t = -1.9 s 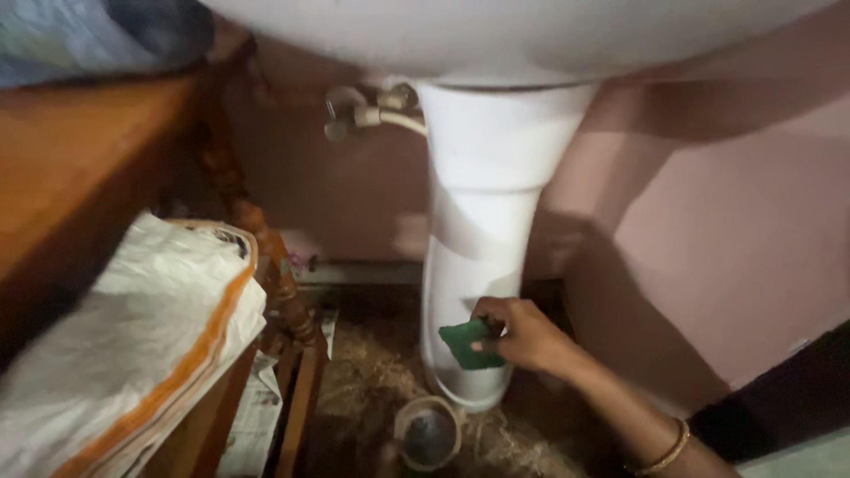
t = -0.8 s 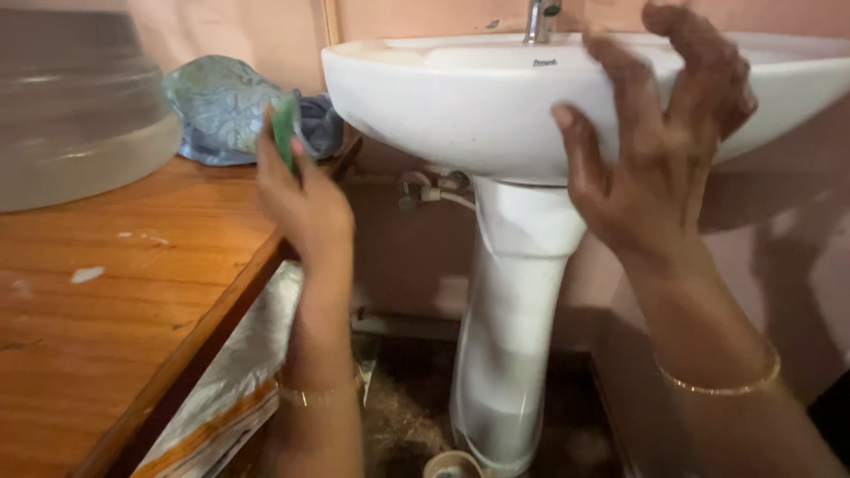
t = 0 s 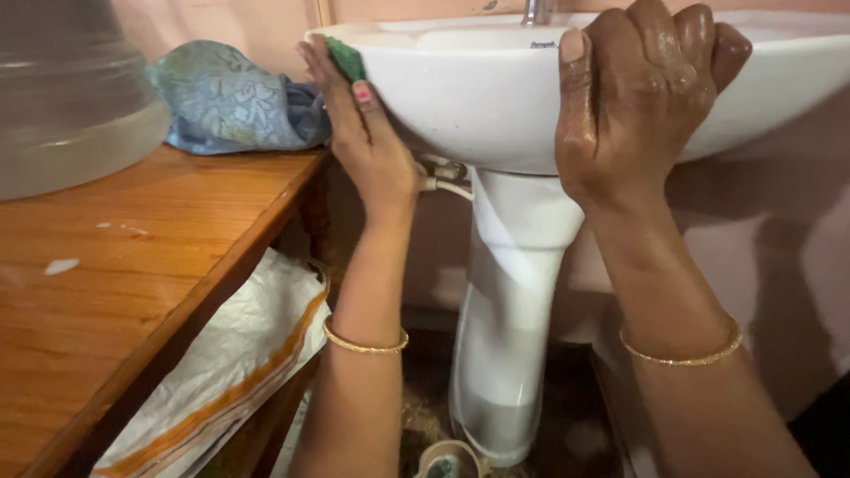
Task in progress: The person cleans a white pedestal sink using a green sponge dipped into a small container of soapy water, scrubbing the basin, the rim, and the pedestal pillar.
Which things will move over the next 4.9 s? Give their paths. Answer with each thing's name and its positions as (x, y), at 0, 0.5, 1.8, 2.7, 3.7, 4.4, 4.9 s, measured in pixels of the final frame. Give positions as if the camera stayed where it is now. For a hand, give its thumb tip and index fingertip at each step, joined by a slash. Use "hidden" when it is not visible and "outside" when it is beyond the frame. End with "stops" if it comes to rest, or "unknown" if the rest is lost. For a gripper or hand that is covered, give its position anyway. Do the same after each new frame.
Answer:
green scouring sponge: (344, 58) (425, 73) (434, 141) (575, 130) (386, 153) (500, 169) (574, 169)
left hand: (360, 84)/(316, 44) (450, 105)/(396, 66) (456, 168)/(419, 138) (576, 183)/(613, 136) (345, 165)/(374, 135) (520, 193)/(463, 166) (657, 199)/(550, 167)
right hand: (582, 47)/(586, 65) (595, 48)/(564, 57) (541, 310)/(545, 303) (578, 307)/(583, 298) (549, 312)/(551, 304) (559, 316)/(565, 298) (580, 291)/(585, 270)

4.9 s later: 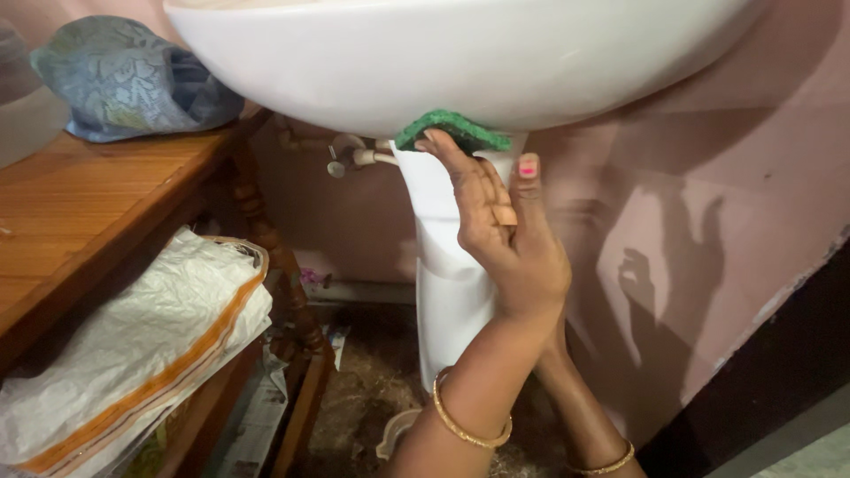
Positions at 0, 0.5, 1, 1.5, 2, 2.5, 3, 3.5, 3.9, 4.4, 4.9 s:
green scouring sponge: (450, 131) (444, 121) (449, 135) (401, 135) (270, 108) (351, 134) (388, 150) (420, 315) hidden hidden hidden
left hand: (528, 161)/(434, 130) (504, 164)/(483, 125) (451, 168)/(473, 144) (401, 177)/(425, 147) (328, 138)/(249, 98) (365, 165)/(340, 118) (391, 150)/(391, 137) (404, 298)/(411, 297) (430, 403)/(430, 393) (434, 432)/(433, 425) (423, 397)/(425, 392)
right hand: (507, 258)/(515, 237) (497, 284)/(515, 249) (474, 285)/(492, 226) (475, 280)/(484, 242) (475, 280)/(482, 254) (474, 280)/(478, 260) (470, 280)/(479, 260) (457, 291)/(458, 275) (438, 372)/(441, 350) (456, 373)/(457, 360) (442, 375)/(442, 356)

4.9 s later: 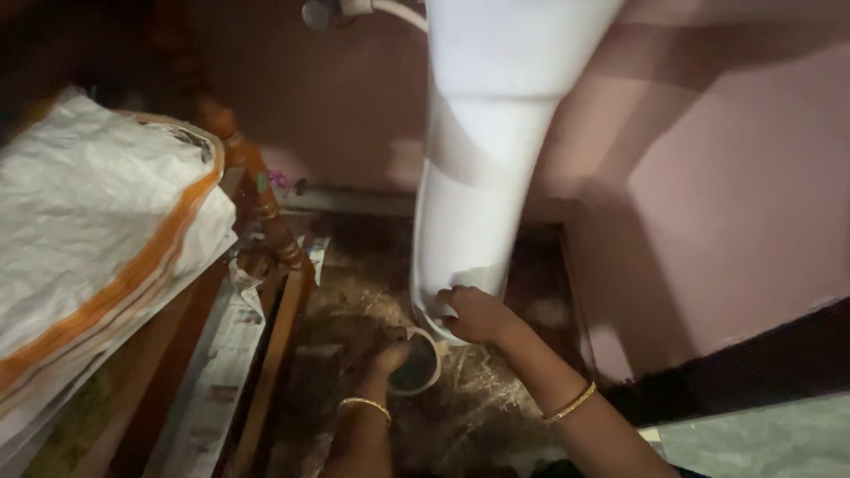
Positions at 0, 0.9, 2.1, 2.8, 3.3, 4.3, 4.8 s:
green scouring sponge: hidden hidden hidden hidden (396, 371) outside outside
left hand: (406, 342)/(408, 336) (406, 342)/(409, 337) (413, 313)/(413, 332) (406, 320)/(412, 331) (381, 319)/(389, 321) outside outside
right hand: (441, 324)/(440, 303) (433, 325)/(432, 306) (433, 326)/(433, 313) (434, 334)/(430, 316) (421, 340)/(420, 325) (441, 329)/(431, 304) (443, 336)/(429, 296)

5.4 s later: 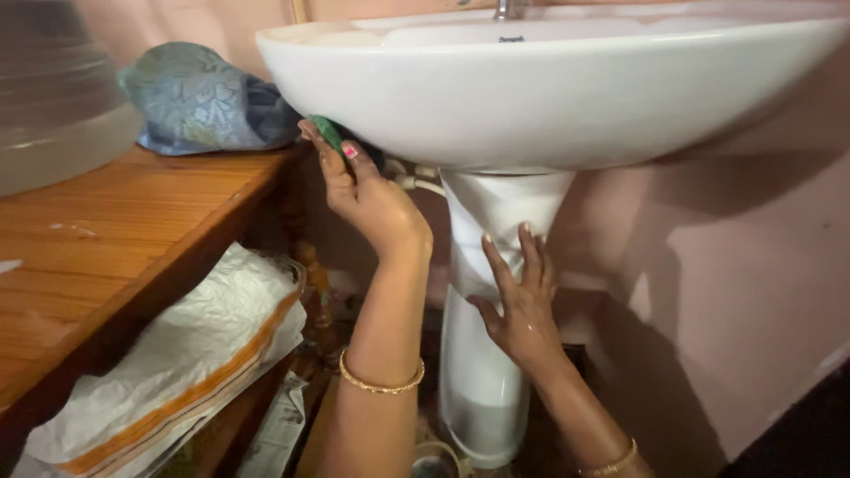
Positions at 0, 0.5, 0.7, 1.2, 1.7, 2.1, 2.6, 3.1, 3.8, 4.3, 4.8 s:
green scouring sponge: (339, 138) (473, 182) (472, 192) (333, 130) (517, 185) (407, 195) (609, 161) (430, 272) (425, 284) (398, 229) (402, 111)
left hand: (356, 144)/(319, 123) (481, 196)/(456, 171) (481, 207)/(439, 177) (363, 145)/(306, 123) (539, 207)/(484, 174) (438, 219)/(382, 183) (583, 232)/(619, 162) (410, 279)/(389, 256) (413, 289)/(412, 276) (384, 224)/(391, 218) (385, 107)/(395, 106)
right hand: (470, 301)/(486, 239) (487, 264)/(500, 221) (491, 264)/(504, 224) (508, 288)/(481, 251) (494, 286)/(489, 250) (502, 297)/(481, 262) (497, 293)/(501, 249) (503, 314)/(481, 272) (434, 334)/(410, 316) (484, 299)/(491, 249) (508, 309)/(491, 258)

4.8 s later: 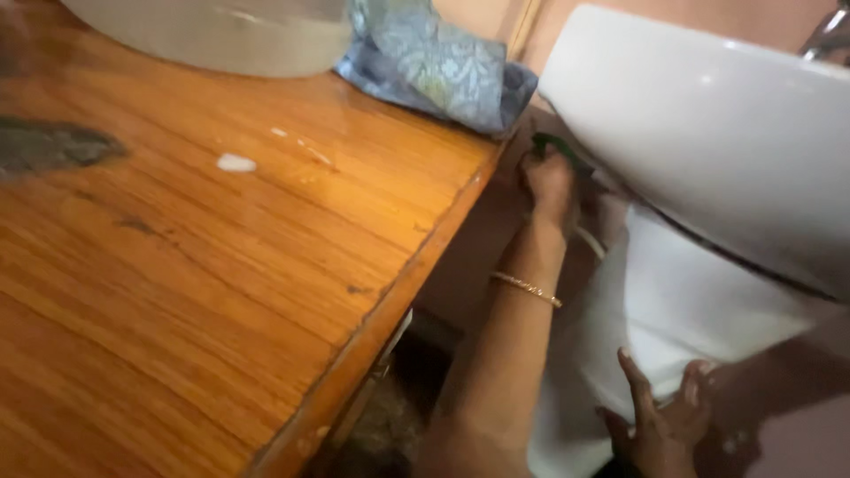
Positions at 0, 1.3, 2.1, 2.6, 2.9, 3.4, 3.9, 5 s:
green scouring sponge: (562, 151) (557, 119) (543, 169) (546, 104) (557, 125) (546, 171) (579, 152) (578, 195)
left hand: (551, 140)/(555, 143) (546, 127)/(540, 109) (527, 153)/(528, 137) (542, 107)/(534, 96) (547, 127)/(547, 109) (527, 178)/(530, 155) (567, 149)/(571, 138) (556, 191)/(573, 178)
right hand: (602, 410)/(624, 353) (593, 423)/(607, 357) (600, 427)/(611, 367) (594, 419)/(607, 365) (589, 425)/(604, 369) (589, 434)/(597, 376) (592, 431)/(598, 377) (589, 440)/(590, 391)

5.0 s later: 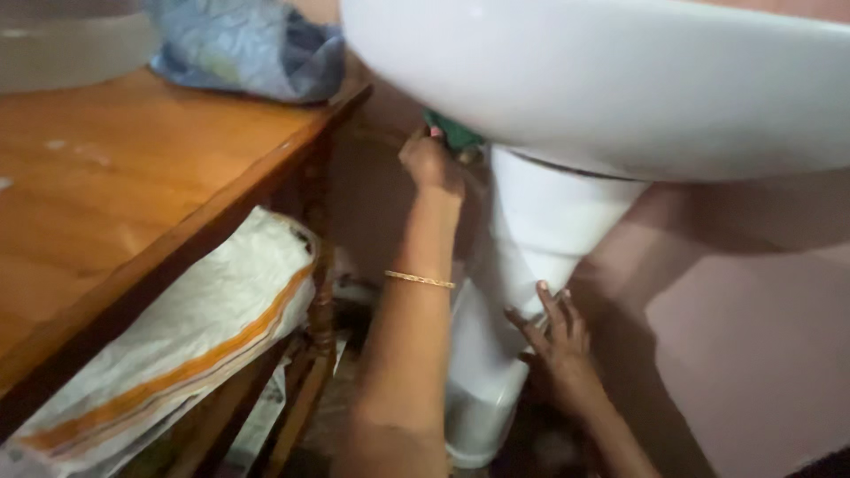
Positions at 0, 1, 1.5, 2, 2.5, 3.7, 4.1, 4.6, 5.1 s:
green scouring sponge: (454, 130) (570, 190) (704, 242) (506, 355) (453, 404) hidden hidden (437, 429) (444, 422)
left hand: (434, 132)/(444, 115) (578, 194)/(561, 172) (702, 250)/(692, 223) (496, 341)/(508, 336) (450, 389)/(453, 383) (427, 394)/(435, 408) (423, 401)/(434, 416) (430, 400)/(426, 411) (434, 409)/(434, 410)
right hand: (523, 353)/(510, 311) (539, 372)/(535, 323) (549, 351)/(550, 312) (556, 335)/(524, 338) (463, 397)/(463, 384) (420, 437)/(423, 431) (438, 431)/(436, 424) (447, 426)/(439, 413) (442, 414)/(440, 402)

